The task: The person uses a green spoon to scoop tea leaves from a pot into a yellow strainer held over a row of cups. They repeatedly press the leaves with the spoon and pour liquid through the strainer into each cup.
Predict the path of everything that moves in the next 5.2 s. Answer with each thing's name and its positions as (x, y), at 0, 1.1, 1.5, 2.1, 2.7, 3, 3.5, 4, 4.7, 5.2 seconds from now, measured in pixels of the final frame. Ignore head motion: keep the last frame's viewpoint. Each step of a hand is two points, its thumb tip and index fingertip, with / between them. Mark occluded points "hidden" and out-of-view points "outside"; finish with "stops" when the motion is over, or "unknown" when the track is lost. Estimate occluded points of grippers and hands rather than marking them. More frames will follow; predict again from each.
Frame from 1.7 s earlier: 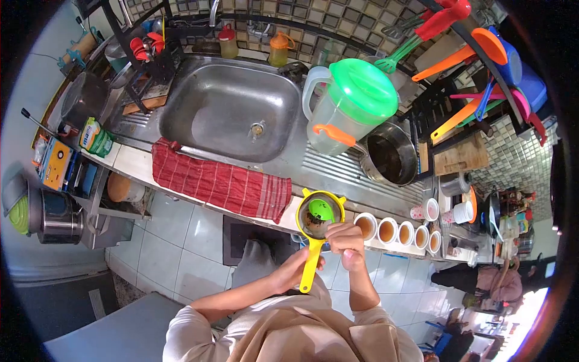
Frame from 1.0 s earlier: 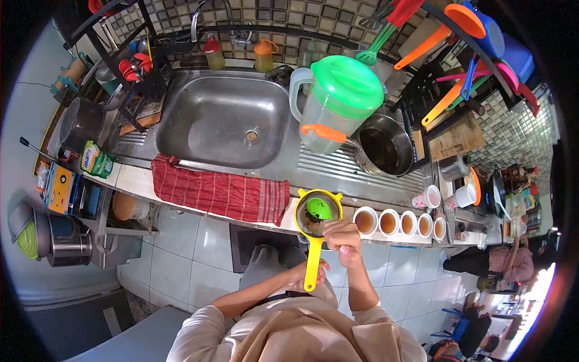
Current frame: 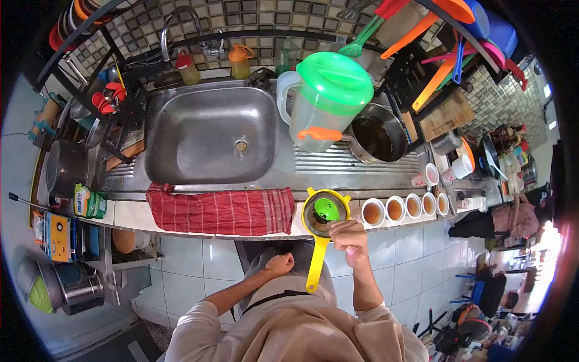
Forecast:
green plastic ladle spoon: (328, 212) (337, 210) (340, 208) (329, 225) (341, 211) (335, 218) (336, 211) (332, 220) (333, 218) (332, 223)
left hand: (295, 262)/(292, 260) (330, 242)/(328, 259) (334, 248)/(329, 262) (332, 251)/(323, 267) (330, 250)/(325, 263) stops
right hand: (346, 253)/(345, 248) (348, 253)/(347, 248) (376, 239)/(371, 242) (353, 259)/(349, 260) (341, 260)/(343, 256) (338, 271)/(335, 266) (342, 256)/(345, 253) (346, 266)/(347, 262) (346, 265)/(348, 261) (345, 271)/(344, 268)

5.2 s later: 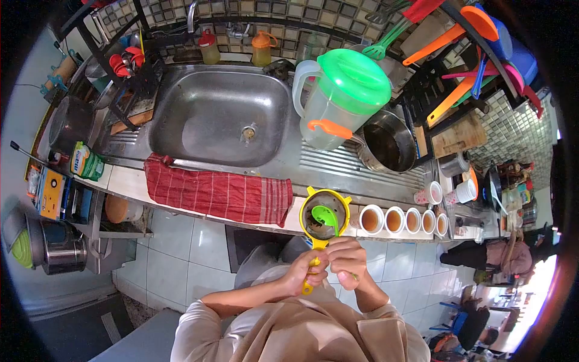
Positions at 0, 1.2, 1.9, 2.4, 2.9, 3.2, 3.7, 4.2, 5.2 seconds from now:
left hand: (321, 250)/(317, 262) (320, 249)/(320, 260) (312, 259)/(314, 259) (320, 250)/(319, 260) (320, 246)/(322, 256) (320, 249)/(319, 260) (322, 250)/(319, 260) stops
right hand: (336, 272)/(335, 268) (333, 273)/(331, 270) (312, 274)/(312, 271) (331, 274)/(327, 271) (321, 268)/(323, 265) (322, 277)/(327, 274) (334, 269)/(331, 266) (373, 195)/(365, 220) (357, 192)/(354, 216)

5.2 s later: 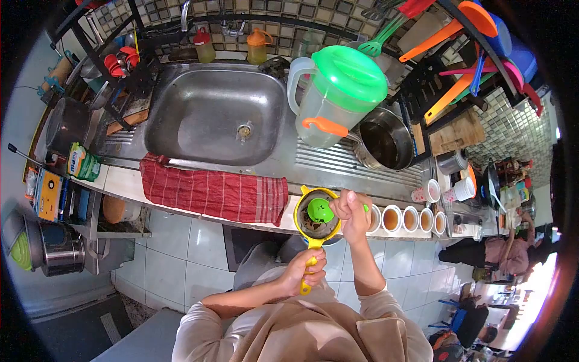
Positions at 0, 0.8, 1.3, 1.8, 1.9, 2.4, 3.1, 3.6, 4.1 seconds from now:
green plastic ladle spoon: (324, 211) (322, 210) (321, 214) (336, 208) (335, 206) (332, 203) (323, 215) (323, 216) (324, 220)
right hand: (352, 191)/(349, 215) (337, 259)/(335, 253) (316, 278)/(308, 268) (327, 277)/(324, 268) (321, 272)/(320, 262) (318, 271)/(317, 261) (307, 278)/(306, 267) (316, 278)/(315, 268) (327, 278)/(319, 271)

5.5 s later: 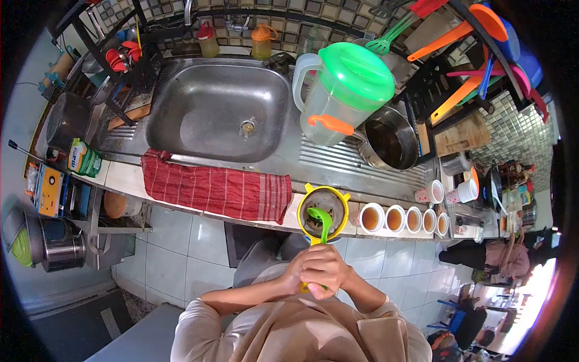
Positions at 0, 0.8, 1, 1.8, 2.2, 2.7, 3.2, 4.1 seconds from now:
green plastic ladle spoon: (325, 222) (327, 222) (325, 222) (329, 212) (331, 216) (329, 218) (332, 217) (345, 219)
left hand: (322, 263)/(319, 262) (321, 248)/(318, 260) (319, 249)/(316, 260) (323, 251)/(318, 260) (324, 250)/(318, 261) (323, 252)/(318, 261) (323, 251)/(319, 261) (325, 243)/(322, 260)
right hand: (308, 286)/(305, 277) (344, 275)/(339, 272) (339, 273)/(336, 269) (365, 186)/(357, 208) (378, 202)/(362, 221) (358, 216)/(348, 234) (362, 216)/(349, 232) (353, 219)/(357, 230)

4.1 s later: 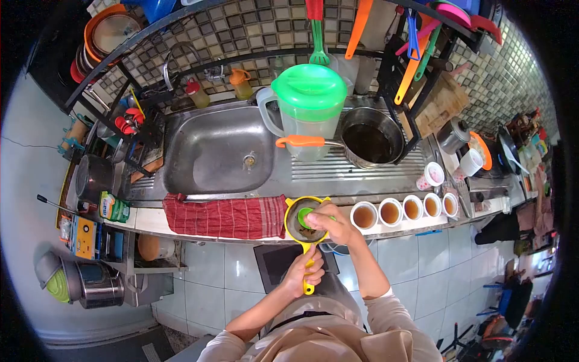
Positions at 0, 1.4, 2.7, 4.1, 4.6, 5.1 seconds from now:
green plastic ladle spoon: (308, 217) (302, 235) (305, 215) (304, 218) stops
right hand: (311, 215)/(326, 226) (315, 227)/(318, 244) (310, 214)/(318, 224) (311, 208)/(320, 225) (299, 232)/(305, 238) (311, 228)/(313, 238)

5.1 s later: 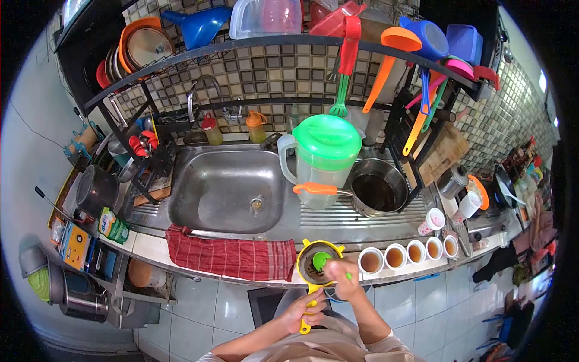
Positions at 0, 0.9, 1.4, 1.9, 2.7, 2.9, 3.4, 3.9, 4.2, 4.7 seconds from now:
green plastic ladle spoon: (323, 262) (350, 254) (346, 257) (393, 191) (385, 193) (387, 192) (383, 190) (348, 233) (338, 247) (332, 257)
right hand: (328, 269)/(328, 279) (410, 242)/(395, 259) (408, 234)/(392, 248) (422, 179)/(405, 191) (417, 173)/(402, 187) (420, 171)/(405, 185) (420, 161)/(407, 180) (389, 184)/(377, 214) (374, 201)/(361, 233) (357, 231)/(351, 255)

